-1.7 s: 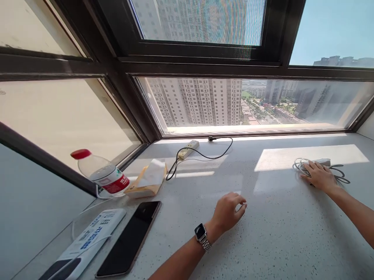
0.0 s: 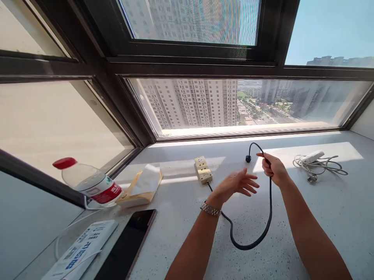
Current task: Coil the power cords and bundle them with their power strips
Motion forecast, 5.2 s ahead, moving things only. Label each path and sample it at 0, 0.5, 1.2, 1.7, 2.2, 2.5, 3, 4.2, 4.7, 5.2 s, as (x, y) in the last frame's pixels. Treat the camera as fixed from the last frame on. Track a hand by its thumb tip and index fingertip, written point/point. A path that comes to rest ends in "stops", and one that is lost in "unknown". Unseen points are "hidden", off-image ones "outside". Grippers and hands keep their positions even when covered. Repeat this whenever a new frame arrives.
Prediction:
cream power strip with black cord: (203, 170) (198, 170) (198, 169) (201, 169) (202, 169) (200, 170) (207, 176) (216, 176) (267, 208) (269, 204)
left hand: (248, 172)/(258, 184) (219, 159)/(227, 159) (96, 169)/(120, 160) (256, 177)/(242, 185) (271, 185)/(264, 179) (275, 187)/(265, 193) (189, 146)/(190, 153) unknown
right hand: (262, 154)/(257, 157) (248, 199)/(264, 209) (250, 181)/(254, 187) (268, 175)/(265, 182) (325, 187)/(287, 159) (316, 207)/(295, 178) (242, 179)/(218, 178) (237, 176)/(229, 186) (266, 197)/(252, 201) (272, 183)/(265, 186)

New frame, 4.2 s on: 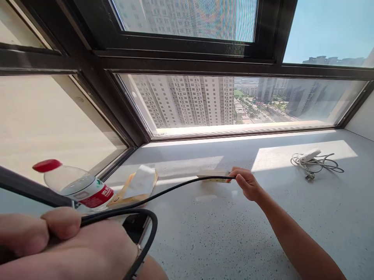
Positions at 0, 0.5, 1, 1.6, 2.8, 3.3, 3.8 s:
cream power strip with black cord: (215, 177) (270, 211) (270, 208) (244, 189) (241, 210) (249, 188) (271, 177)
right hand: (236, 176)/(228, 186) (269, 199)/(253, 203) (274, 184)/(267, 186) (237, 184)/(228, 164) (232, 182)/(225, 191) (242, 166)/(235, 167) (263, 160)/(263, 166)

